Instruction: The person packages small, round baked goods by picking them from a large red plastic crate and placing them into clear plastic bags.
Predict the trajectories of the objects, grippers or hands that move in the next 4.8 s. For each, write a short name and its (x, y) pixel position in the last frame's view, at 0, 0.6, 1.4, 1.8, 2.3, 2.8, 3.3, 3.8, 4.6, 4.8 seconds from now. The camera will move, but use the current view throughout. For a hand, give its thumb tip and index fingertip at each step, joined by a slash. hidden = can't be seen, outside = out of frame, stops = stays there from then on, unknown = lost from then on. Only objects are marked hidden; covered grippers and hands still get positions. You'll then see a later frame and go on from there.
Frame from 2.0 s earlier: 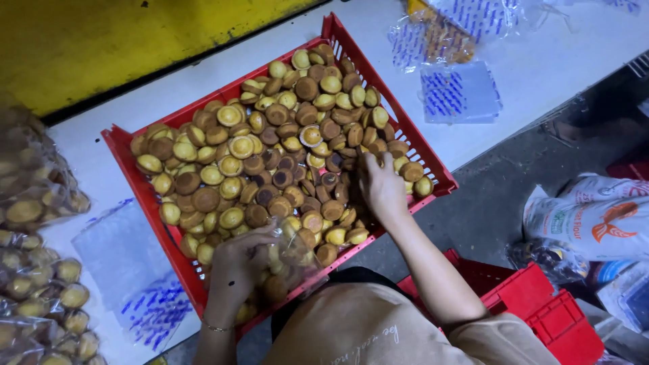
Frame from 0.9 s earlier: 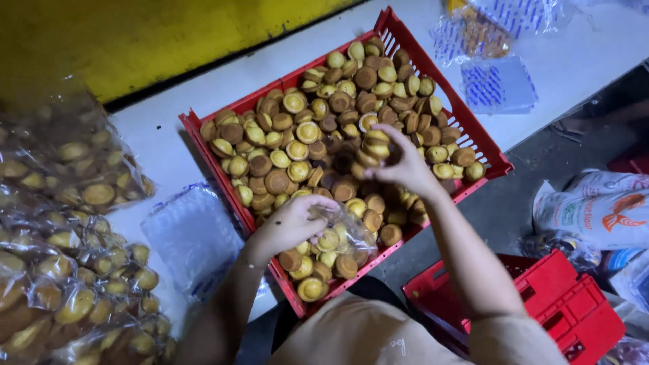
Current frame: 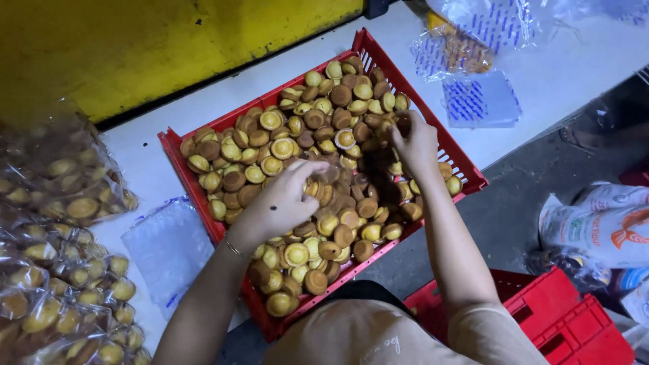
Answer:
clear plastic bag: (327, 191) (358, 173) (241, 184) (85, 197) (98, 203) stops
clear plastic bag: hidden hidden hidden (190, 266) (190, 267) (305, 258) (308, 263) (310, 261) (309, 235) (298, 248)
stack of small round cakes: (320, 190) (344, 174) (231, 191) hidden hidden hidden hidden hidden hidden hidden
stack of small round cakes: hidden hidden hidden hidden hidden hidden (342, 128) (333, 93) (317, 151) (293, 224)
left hand: (306, 204)/(328, 170) (336, 188)/(352, 155) (217, 190)/(219, 191) (124, 225)/(91, 209) (187, 261)/(192, 258) (265, 247)/(258, 269) (280, 237)/(287, 229) (277, 251)/(282, 234) (287, 226)/(295, 211) (283, 224)/(295, 197)
right hand: (389, 128)/(398, 115) (395, 126)/(405, 119) (337, 175)/(333, 175) (292, 221)/(289, 217) (184, 276)/(170, 250) (316, 204)/(322, 217) (346, 136)/(342, 120) (341, 102)/(330, 81) (316, 175)/(323, 130) (301, 237)/(286, 209)

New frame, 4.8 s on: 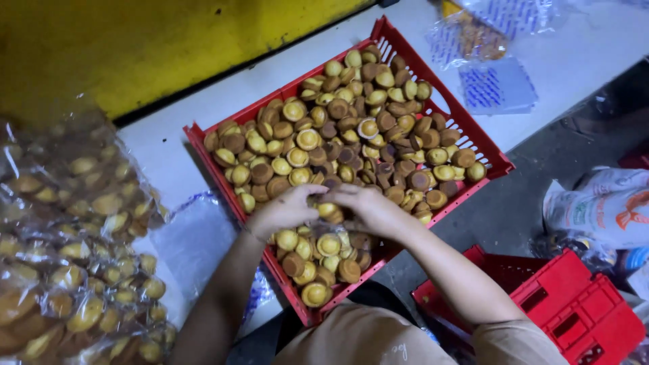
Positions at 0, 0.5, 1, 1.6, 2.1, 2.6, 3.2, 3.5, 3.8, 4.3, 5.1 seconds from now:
clear plastic bag: (330, 235) (346, 191) (366, 187) (350, 177) (222, 129) (72, 107) (88, 152) stops
clear plastic bag: hidden hidden hidden hidden hidden (229, 244) (216, 253) (378, 230) (421, 238) (329, 244) (307, 263)
stack of small round cakes: (330, 210) (343, 189) (370, 185) (350, 173) (214, 129) hidden hidden hidden hidden hidden hidden
stack of small round cakes: hidden hidden hidden hidden hidden hidden hidden hidden hidden (369, 97) (361, 119)
left hand: (318, 211)/(327, 184) (331, 207)/(352, 170) (361, 200)/(373, 163) (343, 183)/(358, 154) (184, 121)/(191, 118) (69, 101)/(24, 89) (194, 245)/(197, 249) (364, 220)/(362, 215) (372, 225)/(375, 235) (286, 248)/(291, 234) (268, 255)/(289, 248)
right hand: (337, 223)/(322, 196) (384, 141)/(388, 128) (380, 176)/(374, 174) (360, 176)/(365, 172) (348, 150)/(340, 146) (406, 206)/(402, 203) (357, 208)/(350, 208) (372, 224)/(368, 210) (393, 184)/(394, 194) (365, 104)/(366, 89) (363, 128)/(368, 105)

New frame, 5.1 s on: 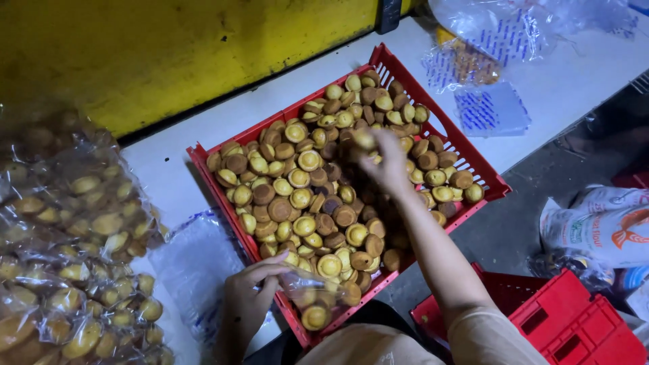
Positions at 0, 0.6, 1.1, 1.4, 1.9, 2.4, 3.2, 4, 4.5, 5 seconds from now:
clear plastic bag: (309, 287) (357, 272) (379, 253) (376, 259) (362, 248) (357, 235) (371, 191) (379, 181) (357, 205) (378, 202)
stack of small round cakes: (363, 144) (422, 123) (392, 139) (358, 165) (354, 182) (356, 222) (365, 194) (371, 177) (352, 198) (370, 199)
left hand: (271, 279)/(292, 272) (321, 265)/(339, 255) (348, 255)/(365, 243) (340, 266)/(356, 246) (334, 235)/(341, 220) (336, 223)/(358, 198) (346, 209)/(363, 175) (357, 169)/(374, 156) (337, 200)/(347, 178) (360, 210)/(371, 184)
right hand: (364, 153)/(369, 132) (411, 132)/(428, 111) (385, 153)/(394, 130) (368, 173)/(351, 160) (355, 204)/(350, 166) (352, 217)/(339, 207) (391, 175)/(392, 161) (397, 192)/(389, 186) (395, 247)/(380, 233) (397, 189)/(393, 186)

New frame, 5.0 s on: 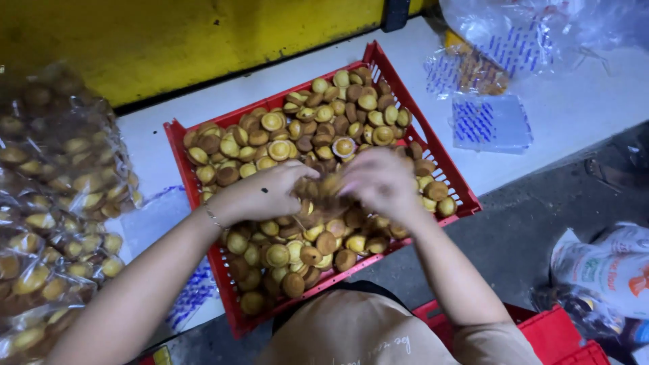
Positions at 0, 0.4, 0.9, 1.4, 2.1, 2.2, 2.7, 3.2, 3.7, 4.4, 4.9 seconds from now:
clear plastic bag: (319, 198) (337, 195) (304, 195) (238, 170) (68, 111) stops
clear plastic bag: hidden hidden hidden hidden (178, 249) (178, 249) (298, 256) (314, 253) (272, 269) (243, 301) (246, 292)
stack of small round cakes: (309, 193) (322, 192) (294, 189) (233, 175) hidden hidden hidden hidden hidden hidden hidden
stack of small round cakes: hidden hidden hidden hidden hidden hidden hidden hidden (338, 144) (217, 168) (232, 193)
left hand: (294, 203)/(316, 178) (301, 210)/(328, 178) (295, 204)/(309, 168) (216, 158)/(214, 157) (129, 157)/(95, 143) (184, 222)/(156, 209) (305, 253)/(296, 250) (282, 240)/(282, 252) (225, 267)/(235, 254) (203, 280)/(221, 281) (211, 279)/(231, 267)
right hand: (343, 187)/(341, 184) (375, 138)/(380, 123) (309, 202)/(307, 194) (266, 183)/(255, 170) (360, 225)/(362, 222) (352, 215)/(353, 215) (297, 246)/(294, 238) (325, 230)/(346, 233) (334, 151)/(335, 137) (220, 178)/(213, 154) (228, 204)/(225, 178)

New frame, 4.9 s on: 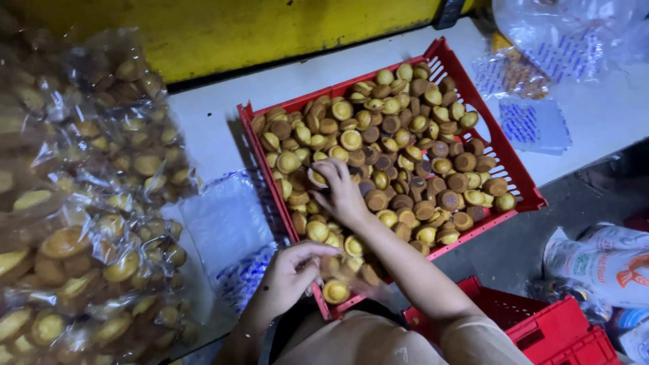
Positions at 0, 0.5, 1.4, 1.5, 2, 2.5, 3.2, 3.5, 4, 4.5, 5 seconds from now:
clear plastic bag: (350, 276) (377, 253) (393, 202) (390, 198) (389, 193) (342, 192) (124, 92) (144, 132) stops
clear plastic bag: hidden hidden hidden hidden hidden hidden (247, 233) (247, 233) (364, 236) (377, 234) (337, 259)
stack of small round cakes: (318, 177) (381, 228) (410, 193) (409, 191) (380, 196) (336, 192) hidden hidden hidden hidden hidden
left hand: (316, 263)/(337, 250) (372, 236)/(388, 208) (410, 210)/(411, 170) (405, 210)/(407, 168) (375, 213)/(385, 166) (342, 201)/(340, 187) (120, 103)/(127, 101) (226, 187)/(202, 172) (364, 233)/(356, 233) (355, 225)/(344, 251) (305, 254)/(320, 246)
right hand: (311, 189)/(315, 161) (372, 238)/(358, 215) (399, 199)/(397, 193) (388, 205)/(390, 197) (416, 165)/(411, 155) (356, 199)/(360, 192) (422, 224)/(420, 221) (453, 206)/(433, 175) (384, 238)/(382, 211) (396, 201)/(399, 209) (349, 158)/(337, 144)

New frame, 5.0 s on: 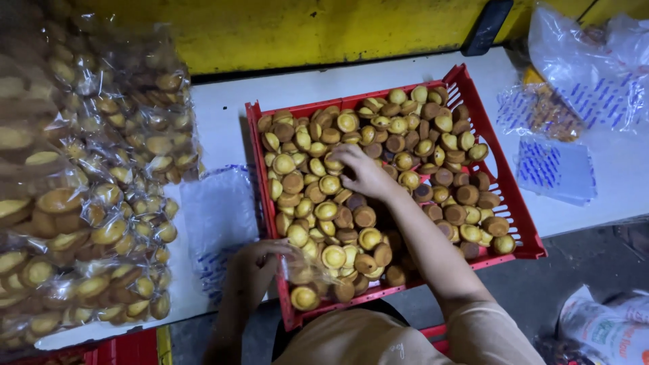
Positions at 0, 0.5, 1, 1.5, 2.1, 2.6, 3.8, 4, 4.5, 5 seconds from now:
clear plastic bag: (309, 272) (304, 282) (316, 285) (343, 262) (380, 234) (375, 228) (189, 99) (170, 99) (163, 107) (163, 107)
clear plastic bag: hidden hidden hidden hidden hidden hidden (201, 235) (201, 235) (225, 228) (421, 268)
stack of small round cakes: (336, 162) (332, 163) (357, 162) (347, 225) (372, 237) (363, 233) (185, 101) hidden hidden hidden
left hand: (273, 260)/(290, 255) (266, 261)/(284, 264) (284, 259)/(306, 259) (332, 235)/(348, 206) (361, 258)/(378, 211) (355, 255)/(373, 211) (177, 105)/(186, 101) (150, 98)/(160, 99) (239, 234)/(233, 229) (374, 248)/(372, 248)
right hand: (341, 174)/(332, 158) (335, 178)/(323, 160) (350, 174)/(360, 144) (354, 241)/(343, 206) (397, 199)/(412, 186) (390, 194)/(390, 191) (357, 206)/(351, 202) (355, 227)/(352, 225) (385, 234)/(380, 229) (383, 252)/(383, 243)

